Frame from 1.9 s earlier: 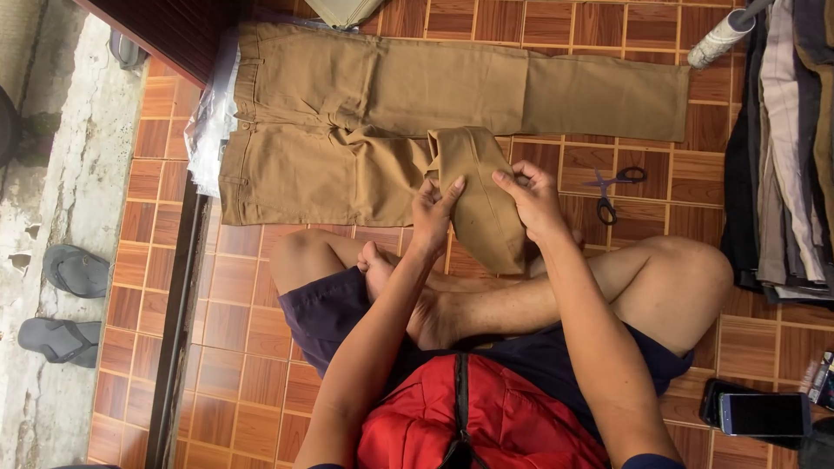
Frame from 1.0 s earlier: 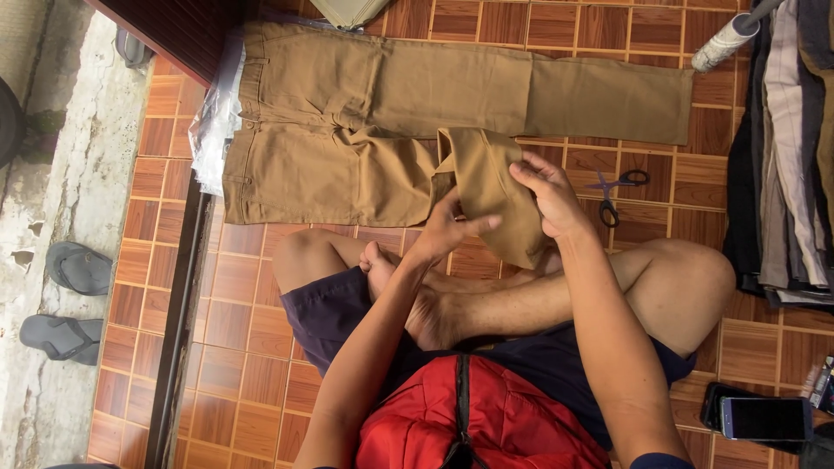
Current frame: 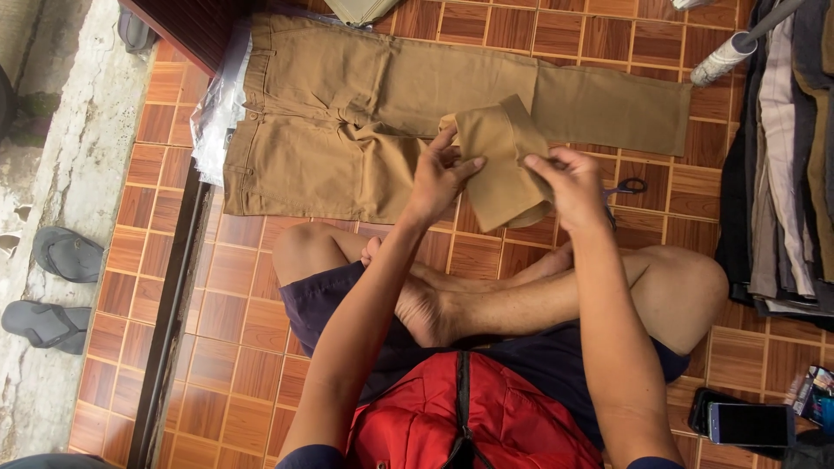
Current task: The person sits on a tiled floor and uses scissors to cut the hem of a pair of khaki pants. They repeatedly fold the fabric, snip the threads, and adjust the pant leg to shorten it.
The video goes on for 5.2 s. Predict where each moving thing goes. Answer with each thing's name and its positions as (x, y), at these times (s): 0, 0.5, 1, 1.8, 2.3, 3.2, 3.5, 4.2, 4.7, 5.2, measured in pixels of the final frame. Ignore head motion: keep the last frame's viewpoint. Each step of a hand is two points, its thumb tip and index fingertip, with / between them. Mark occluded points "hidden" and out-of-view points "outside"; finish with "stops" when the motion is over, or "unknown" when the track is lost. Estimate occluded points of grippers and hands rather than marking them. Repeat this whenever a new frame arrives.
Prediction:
left hand: (490, 163)/(472, 120) (495, 192)/(477, 161) (475, 179)/(458, 152) (511, 194)/(496, 173) (487, 172)/(438, 158) (514, 180)/(506, 169) (513, 188)/(514, 174) (521, 197)/(508, 173) (525, 207)/(511, 187) (513, 209)/(515, 189)
right hand: (523, 159)/(528, 157) (514, 177)/(530, 157) (526, 184)/(548, 155) (531, 169)/(547, 157) (513, 179)/(529, 147) (515, 175)/(516, 160) (516, 175)/(516, 177) (518, 170)/(514, 176) (523, 168)/(517, 177) (576, 145)/(571, 136)

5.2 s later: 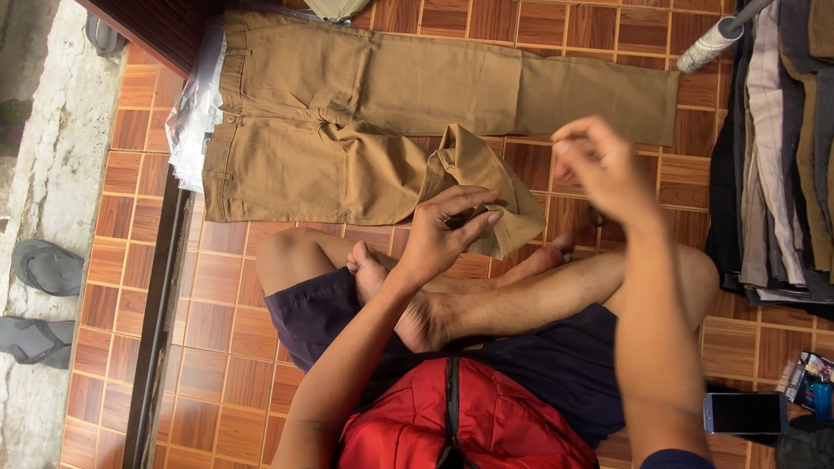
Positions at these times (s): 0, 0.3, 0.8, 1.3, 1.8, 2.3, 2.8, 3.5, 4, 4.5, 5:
khaki pants: (388, 147) (385, 146) (383, 151) (376, 152) (382, 154) (383, 155) (384, 156) (384, 147) (383, 146) (380, 150) (365, 153)
black-handled scissors: (596, 212) (599, 192) (588, 183) (585, 176) (540, 249) (532, 244) (543, 235) (573, 168) (580, 174) (610, 161) (606, 196)
left hand: (498, 215)/(500, 194) (493, 220)/(496, 196) (488, 219)/(494, 192) (483, 220)/(492, 194) (492, 236)/(504, 211) (497, 241)/(512, 217) (493, 243)/(503, 201) (396, 188)/(399, 175) (218, 216)/(220, 218) (460, 156)/(467, 167) (451, 169)/(439, 123)
right hand: (563, 145)/(557, 135) (597, 214)/(622, 173) (593, 198)/(605, 185) (576, 199)/(603, 203) (543, 292)/(568, 265) (531, 279)/(559, 263) (547, 267)/(570, 257) (517, 197)/(557, 166) (534, 191)/(557, 171) (563, 187)/(583, 167) (601, 222)/(637, 187)

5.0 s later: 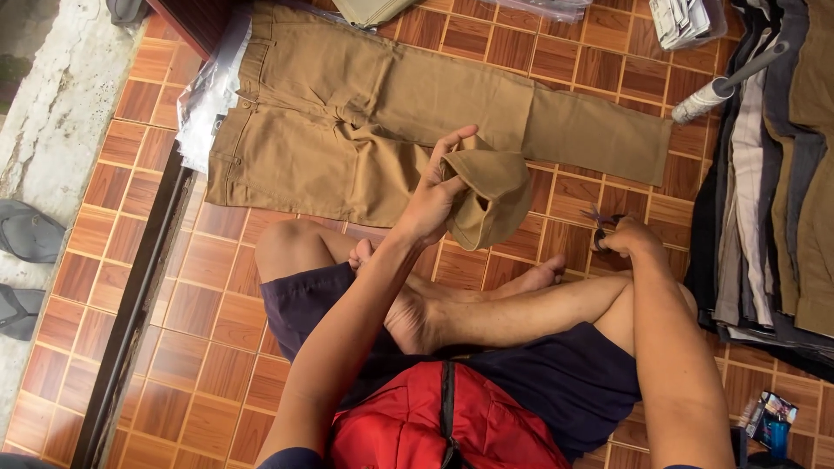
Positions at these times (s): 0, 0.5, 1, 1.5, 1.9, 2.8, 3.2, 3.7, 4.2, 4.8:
left hand: (478, 176)/(472, 131) (487, 180)/(485, 148) (509, 202)/(506, 174) (518, 236)/(472, 145) (460, 163)/(451, 162) (469, 215)/(460, 168) (477, 203)/(464, 187) (504, 213)/(498, 215) (470, 192)/(468, 199) (495, 217)/(500, 222)
right hand: (596, 248)/(632, 220) (544, 211)/(562, 187) (542, 215)/(566, 199) (570, 201)/(562, 186) (553, 221)/(558, 215) (596, 177)/(590, 179) (585, 192)/(585, 197) (536, 220)/(551, 204) (516, 223)/(535, 202) (560, 210)/(537, 197)

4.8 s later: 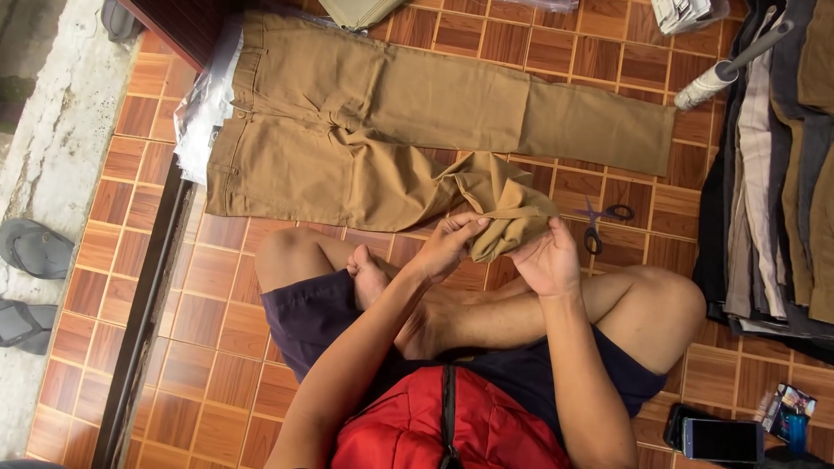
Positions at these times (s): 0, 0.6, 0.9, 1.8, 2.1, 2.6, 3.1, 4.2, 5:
left hand: (487, 221)/(493, 225) (467, 227)/(468, 216) (472, 238)/(476, 232) (465, 232)/(465, 233) (472, 248)/(483, 234) (467, 239)/(473, 230) (467, 222)/(482, 223) (504, 239)/(501, 227) (484, 257)/(485, 240)
right hand: (554, 211)/(530, 199) (527, 206)/(502, 203) (507, 230)/(504, 207) (506, 238)/(527, 212) (509, 239)/(521, 212) (493, 242)/(488, 225) (537, 222)/(519, 219) (511, 208)/(508, 212) (511, 211)/(506, 207)

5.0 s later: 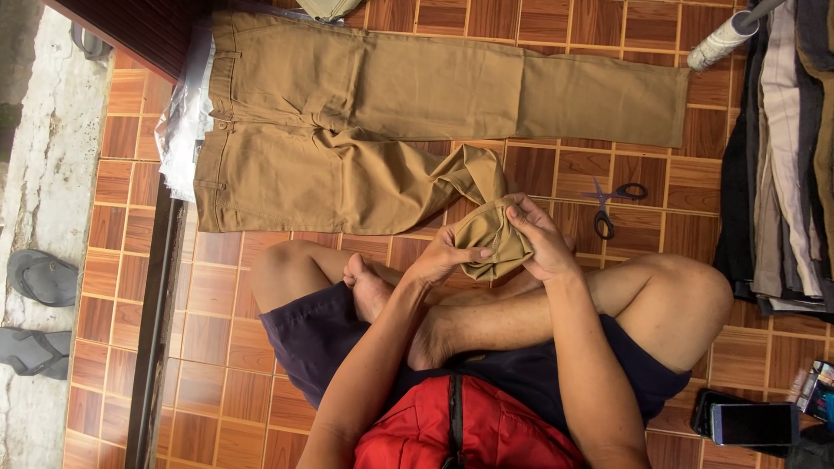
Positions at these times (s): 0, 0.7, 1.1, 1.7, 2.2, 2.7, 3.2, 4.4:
left hand: (485, 257)/(485, 238) (479, 247)/(482, 221) (480, 237)/(480, 224) (478, 222)/(470, 212) (467, 219)/(459, 220) (468, 211)/(460, 214) (475, 223)/(462, 211) (495, 240)/(489, 235)
right hand: (509, 209)/(504, 204) (498, 232)/(504, 208) (502, 221)/(508, 206) (488, 224)/(490, 225) (477, 234)/(483, 230) (488, 226)/(482, 226) (492, 226)/(485, 223) (502, 211)/(500, 206)

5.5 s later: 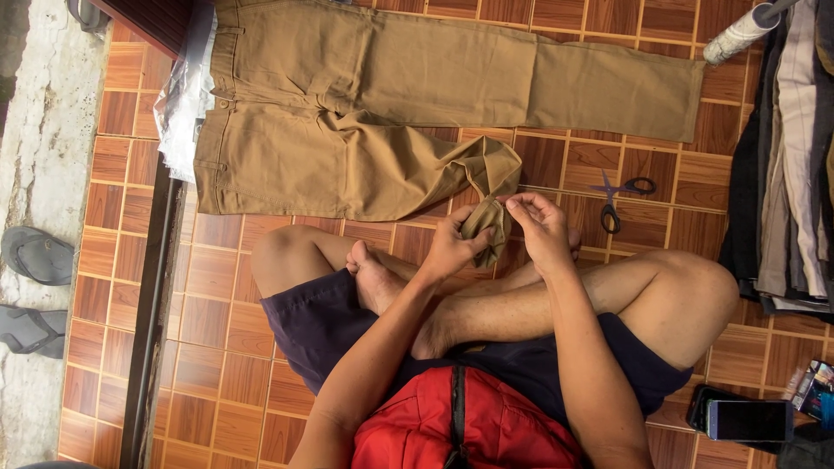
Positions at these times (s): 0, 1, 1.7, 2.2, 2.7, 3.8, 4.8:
khaki pants: (386, 137) (385, 138) (398, 136) (393, 109) (391, 88) stops
left hand: (494, 233)/(494, 215) (483, 214)/(483, 211) (530, 122)/(524, 104) (519, 126)/(517, 113) (505, 108)/(504, 86) (505, 103)/(499, 90) (502, 95)/(499, 87)
right hand: (508, 203)/(508, 200) (500, 211)/(505, 195) (542, 115)/(539, 109) (523, 115)/(524, 120) (515, 104)/(513, 110) (507, 102)/(509, 95) (507, 96)/(508, 88)

